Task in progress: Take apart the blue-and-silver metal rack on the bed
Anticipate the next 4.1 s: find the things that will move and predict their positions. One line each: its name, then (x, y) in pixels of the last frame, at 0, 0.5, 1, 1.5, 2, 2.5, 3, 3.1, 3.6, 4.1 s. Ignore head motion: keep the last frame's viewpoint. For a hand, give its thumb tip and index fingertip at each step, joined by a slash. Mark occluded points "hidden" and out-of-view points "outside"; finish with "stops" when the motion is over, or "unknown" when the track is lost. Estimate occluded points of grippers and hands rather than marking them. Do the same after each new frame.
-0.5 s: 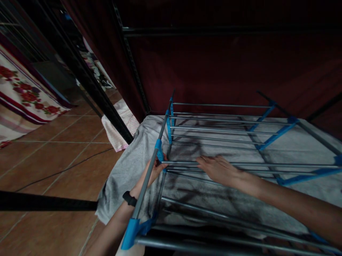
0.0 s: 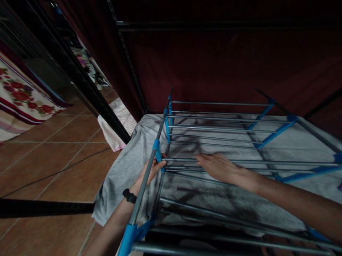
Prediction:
blue-and-silver metal rack: (227, 160) (224, 160) (222, 159) (218, 158) (216, 162) (226, 163) (226, 161) (224, 161) (213, 161) (213, 162)
right hand: (199, 163)/(199, 165) (197, 163)/(198, 164) (196, 163)/(197, 165) (196, 164)/(197, 164) (203, 175)/(191, 170) (221, 183)/(208, 178) (197, 170)/(197, 171) (197, 169)/(197, 170) (195, 168)/(195, 168) (198, 176)/(191, 172)

